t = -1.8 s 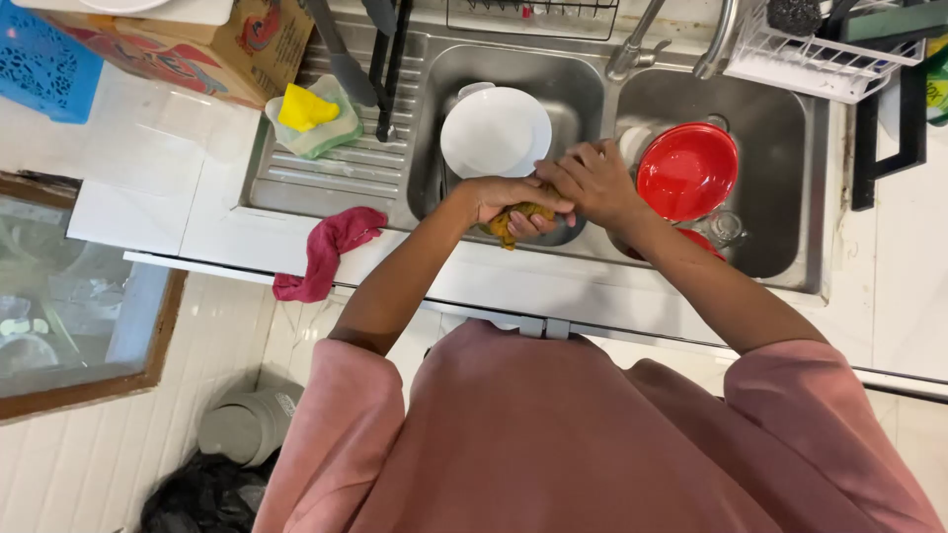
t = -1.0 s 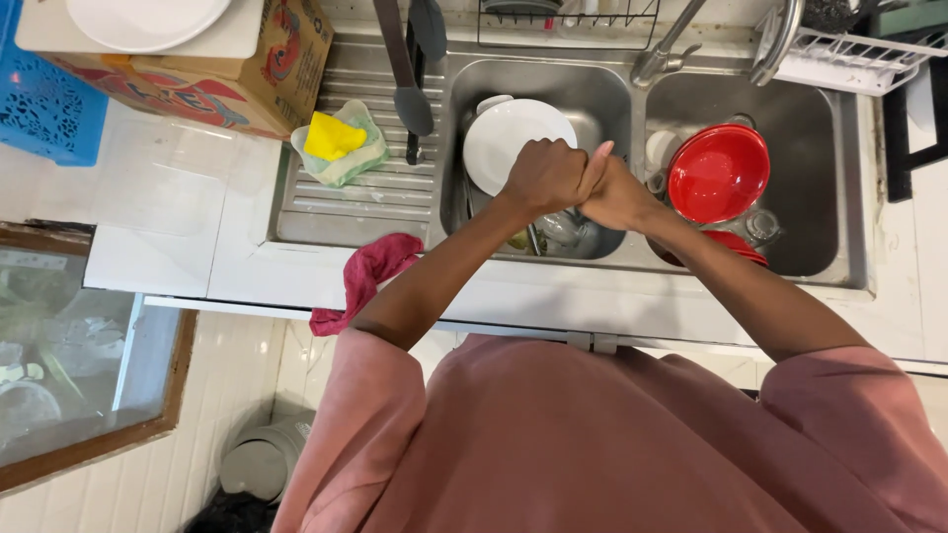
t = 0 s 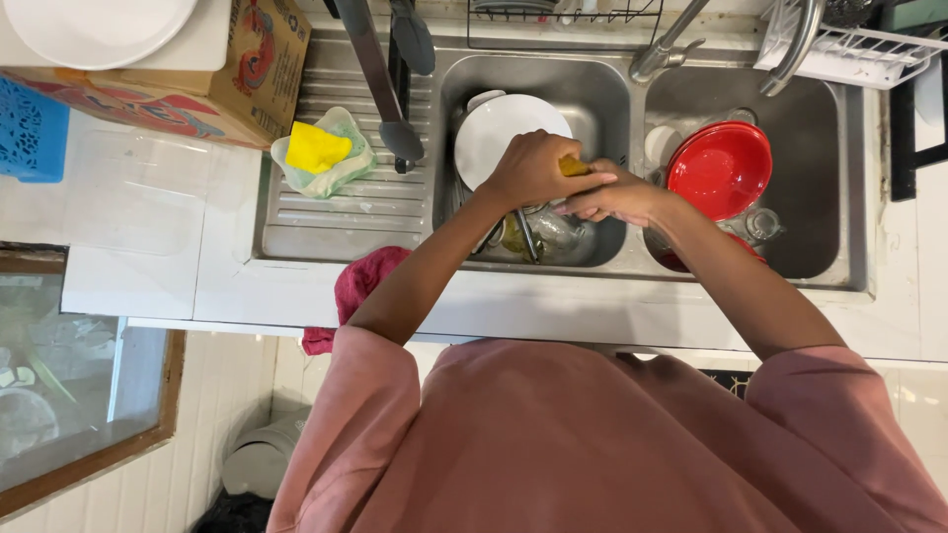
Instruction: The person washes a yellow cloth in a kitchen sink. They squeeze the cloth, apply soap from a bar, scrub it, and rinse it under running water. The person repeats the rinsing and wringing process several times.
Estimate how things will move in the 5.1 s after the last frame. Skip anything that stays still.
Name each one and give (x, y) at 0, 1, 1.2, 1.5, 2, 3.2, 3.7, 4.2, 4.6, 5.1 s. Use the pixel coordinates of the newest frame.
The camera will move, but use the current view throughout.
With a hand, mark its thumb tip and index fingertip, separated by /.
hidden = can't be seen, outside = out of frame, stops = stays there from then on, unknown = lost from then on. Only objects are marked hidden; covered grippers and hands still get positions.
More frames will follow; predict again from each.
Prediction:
yellow cloth: (572, 167) (571, 167) (578, 162) (585, 167) (593, 174) (585, 152) (666, 227) (677, 213) (657, 177) (684, 168)
metal faucet lever: (687, 49) (687, 49) (687, 49) (687, 49) (687, 49) (687, 49) (704, 34) (689, 62) stops
left hand: (607, 182)/(558, 174) (597, 140)/(558, 191) (612, 158)/(555, 188) (614, 154)/(574, 176) (587, 150)/(568, 168) (582, 140)/(564, 165) (658, 222)/(649, 246) (671, 212)/(671, 224) (637, 165)/(650, 171) (673, 104)/(686, 113)
right hand: (561, 212)/(572, 199) (570, 175)/(590, 178) (577, 181)/(584, 183) (578, 192)/(588, 199) (568, 209)/(573, 206) (610, 185)/(603, 198) (713, 31)/(718, 9) (682, 98)/(670, 79) (679, 127)/(672, 127) (703, 115)/(698, 97)

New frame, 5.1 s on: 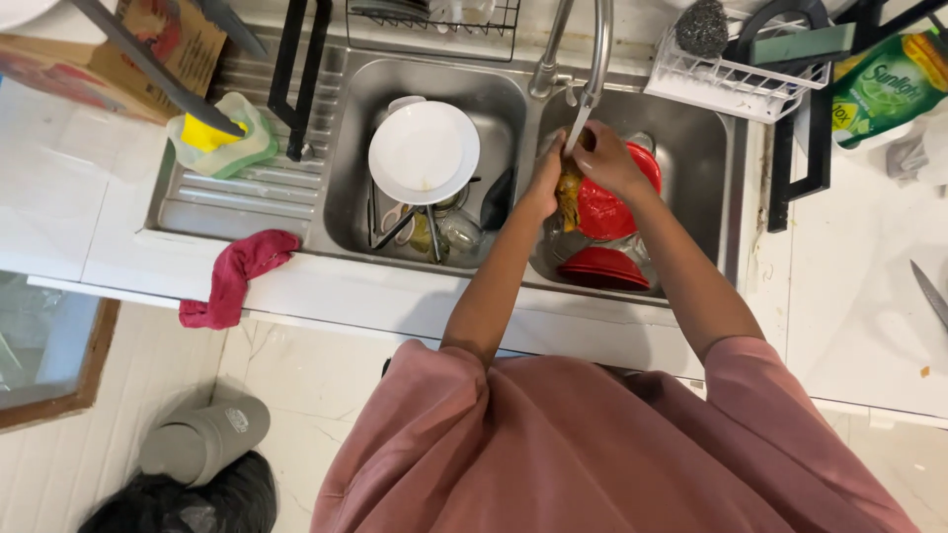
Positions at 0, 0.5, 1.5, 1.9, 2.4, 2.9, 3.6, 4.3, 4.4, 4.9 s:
yellow cloth: (569, 192) (559, 185) (558, 200) (566, 191) (547, 197) (478, 185) (423, 198) (439, 200) (441, 193) (414, 193)
metal faucet lever: (569, 92) (569, 92) (569, 92) (569, 92) (569, 92) (561, 62) (512, 74) stops
left hand: (561, 132)/(582, 141) (534, 139)/(551, 152) (542, 154)/(559, 159) (548, 151)/(570, 155) (547, 155)/(557, 162) (465, 151)/(475, 166) (445, 219)/(439, 214) (425, 213)/(437, 191) (431, 208)/(439, 187) (426, 156)/(435, 210)
right hand: (573, 144)/(575, 127) (560, 149)/(566, 140) (547, 157)/(540, 156) (562, 148)/(550, 143) (567, 99)/(556, 100) (567, 70)/(562, 66) (450, 196)/(435, 171) (471, 215)/(458, 214) (459, 214)/(451, 208) (441, 200)/(429, 165)

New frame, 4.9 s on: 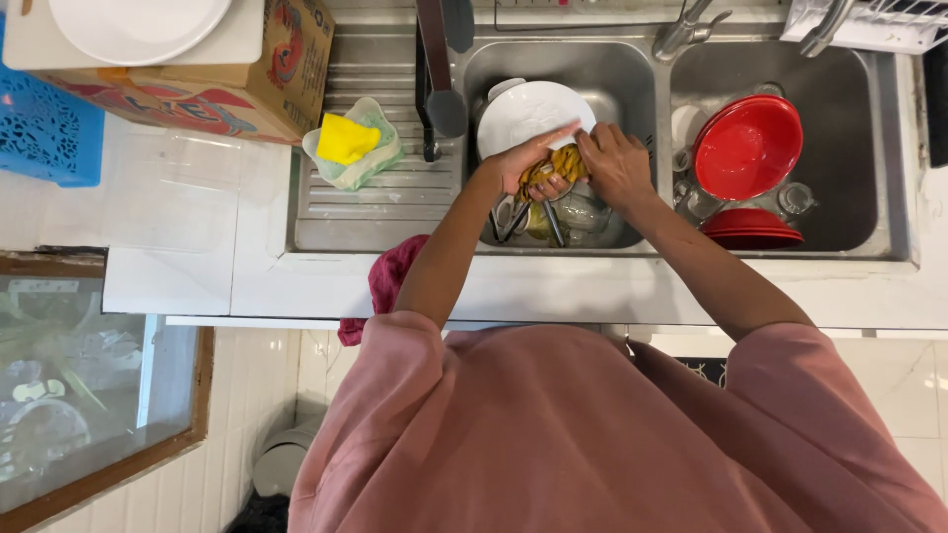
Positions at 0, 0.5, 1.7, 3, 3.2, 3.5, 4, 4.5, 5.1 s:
yellow cloth: (557, 167) (584, 147) (567, 140) (589, 168) (593, 166) (590, 167) (564, 144) (632, 166) (633, 173)
pale green soap tub: (353, 148) (353, 148) (353, 148) (353, 148) (353, 148) (353, 148) (353, 148) (353, 148) (406, 128)
left hand: (574, 126)/(582, 183) (607, 123)/(565, 158) (561, 103)/(549, 147) (599, 139)/(581, 162) (601, 133)/(580, 153) (599, 137)/(580, 157) (537, 139)/(542, 151) (509, 177)/(507, 172) (390, 137)/(377, 124)
right hand: (583, 173)/(578, 135) (575, 172)/(572, 164) (566, 165)/(567, 117) (572, 203)/(584, 192) (568, 191)/(581, 191) (574, 198)/(593, 190) (605, 189)/(602, 180) (621, 166)/(623, 160) (651, 172)/(631, 183)

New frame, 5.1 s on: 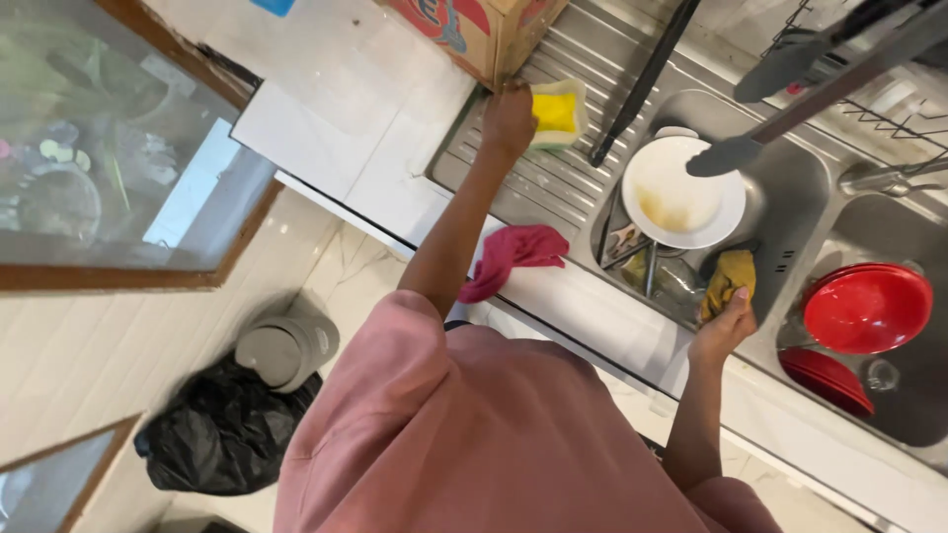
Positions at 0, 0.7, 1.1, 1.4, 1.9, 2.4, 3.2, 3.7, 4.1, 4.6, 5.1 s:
yellow cloth: (727, 281) (668, 279) (659, 278) (653, 276) (648, 276) (646, 274) (646, 275) (648, 273) (644, 269) (643, 265) (570, 105)
yellow and green sponge: (552, 111) (543, 87) (552, 86) (551, 87) (559, 85) hidden hidden hidden (581, 137) (548, 217) (546, 207)
pale green soap tub: (554, 117) (533, 85) (514, 62) (489, 49) stops
left hand: (531, 115)/(529, 96) (555, 131)/(559, 112) (566, 123)/(578, 108) (594, 122)/(571, 122) (590, 108)/(583, 114) (601, 82)/(572, 124) (586, 117)/(584, 105) (598, 91)/(574, 113) (602, 114)/(591, 134) (574, 192)/(580, 184) (520, 143)/(524, 120)
right hand: (746, 291)/(719, 288) (682, 289)/(661, 282) (671, 288)/(648, 284) (666, 283)/(642, 284) (661, 284)/(639, 282) (659, 282)/(635, 283) (658, 284)/(637, 282) (660, 282)/(636, 284) (655, 280)/(635, 277) (649, 274)/(644, 260) (575, 130)/(593, 102)

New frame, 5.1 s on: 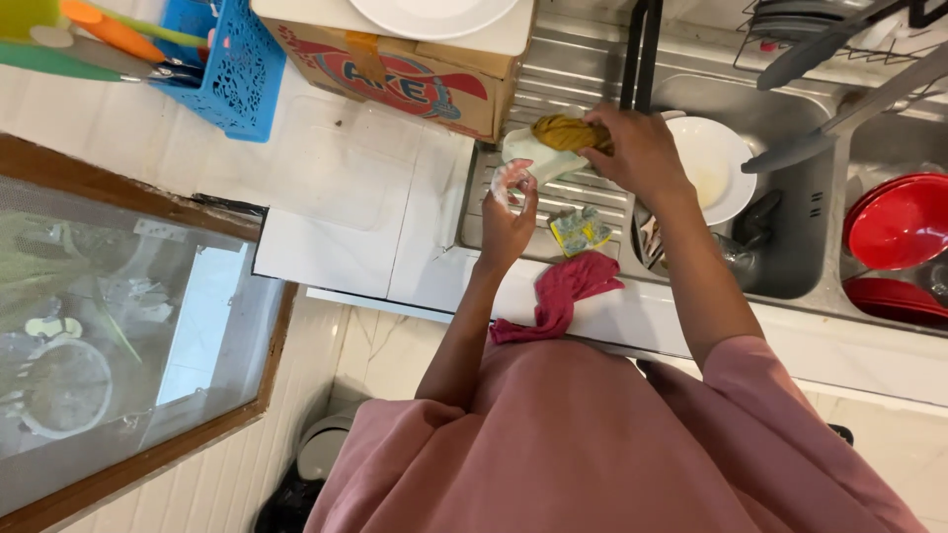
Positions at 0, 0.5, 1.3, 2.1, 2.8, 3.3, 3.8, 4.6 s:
yellow cloth: (569, 133) (559, 147) (562, 145) (555, 160) (548, 135) (543, 134) (539, 138) (558, 123)
left hand: (535, 185)/(530, 164) (546, 157)/(546, 142) (547, 151)/(554, 140) (542, 160)/(539, 144) (539, 164)/(526, 134) (546, 142)/(535, 118) (545, 151)/(527, 121) (540, 132)/(534, 126)
right hand: (583, 154)/(591, 122) (583, 146)/(575, 129) (568, 154)/(562, 143) (569, 159)/(559, 134) (573, 139)/(573, 117) (534, 163)/(547, 117) (532, 154)/(534, 128) (541, 125)/(563, 103)

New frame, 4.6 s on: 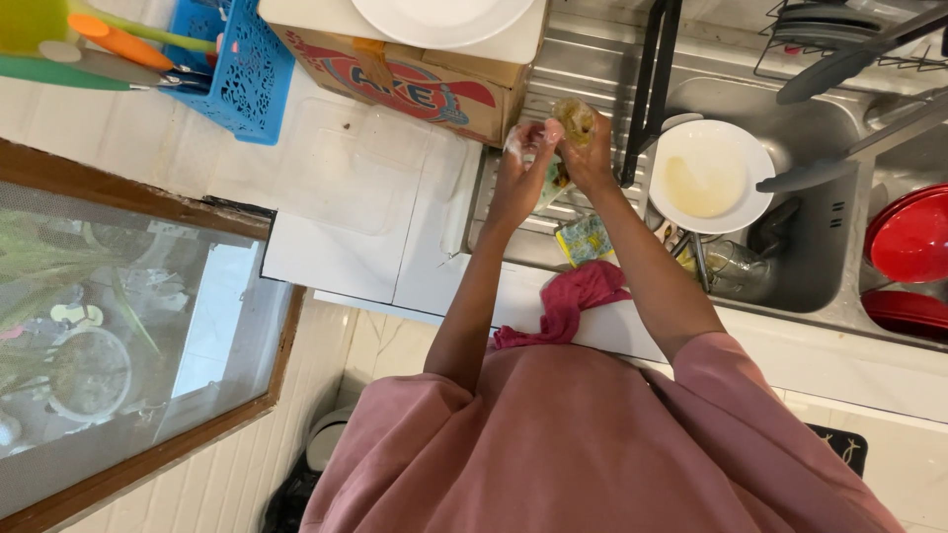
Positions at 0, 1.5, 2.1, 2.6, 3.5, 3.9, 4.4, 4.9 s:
yellow cloth: (572, 126) (542, 135) (550, 128) (572, 134) (574, 148) (575, 149) (575, 149) (574, 141)
left hand: (553, 135)/(547, 128) (553, 118)/(532, 109) (569, 130)/(557, 104) (594, 143)/(577, 120) (585, 163)/(574, 133) (585, 160)/(574, 140) (587, 158)/(573, 140) (591, 150)/(576, 129)
right hand: (554, 126)/(577, 105) (576, 150)/(577, 141) (595, 150)/(586, 146) (618, 164)/(611, 169) (632, 182)/(614, 190) (637, 182)/(610, 196) (637, 183)/(610, 198) (643, 186)/(619, 198)

